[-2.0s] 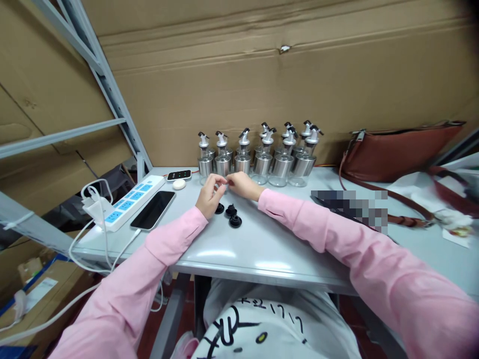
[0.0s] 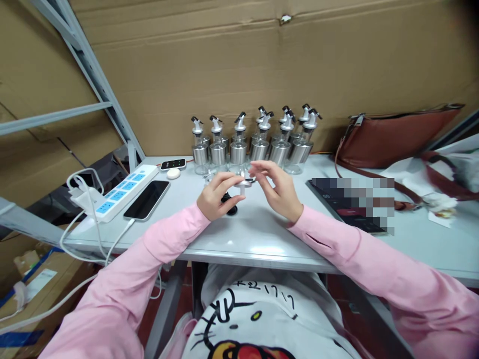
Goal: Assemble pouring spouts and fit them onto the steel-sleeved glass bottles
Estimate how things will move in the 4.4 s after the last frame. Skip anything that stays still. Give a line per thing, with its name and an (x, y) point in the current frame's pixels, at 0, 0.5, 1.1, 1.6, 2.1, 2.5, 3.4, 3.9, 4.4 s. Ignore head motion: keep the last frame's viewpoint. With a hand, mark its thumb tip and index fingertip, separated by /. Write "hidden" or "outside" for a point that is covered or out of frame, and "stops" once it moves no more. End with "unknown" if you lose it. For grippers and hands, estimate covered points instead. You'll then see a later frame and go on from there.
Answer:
silver pouring spout body: (245, 183) (245, 190) (249, 195) stops
small black spout cap: (268, 200) (268, 200) (268, 200) (260, 192) (253, 185) (255, 178) (256, 179) hidden hidden
left hand: (243, 197)/(246, 180) (245, 206)/(242, 189) (249, 206)/(251, 192) (249, 205)/(251, 191) (248, 205)/(251, 191) (246, 204)/(251, 190) (246, 204)/(251, 191) stops
right hand: (257, 175)/(248, 166) (252, 180)/(245, 177) (258, 187)/(260, 190) (265, 200)/(263, 198) (253, 191)/(254, 185) (258, 178)/(259, 172) (256, 182)/(259, 173) (258, 173)/(248, 173) (254, 178)/(247, 182)

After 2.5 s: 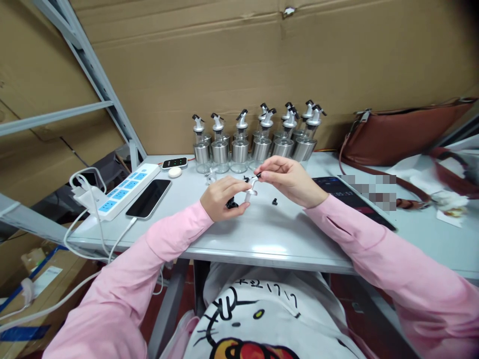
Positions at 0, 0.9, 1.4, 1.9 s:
right hand: (261, 176)/(263, 170) (260, 180)/(262, 170) (262, 171)/(251, 171) (258, 176)/(250, 180)

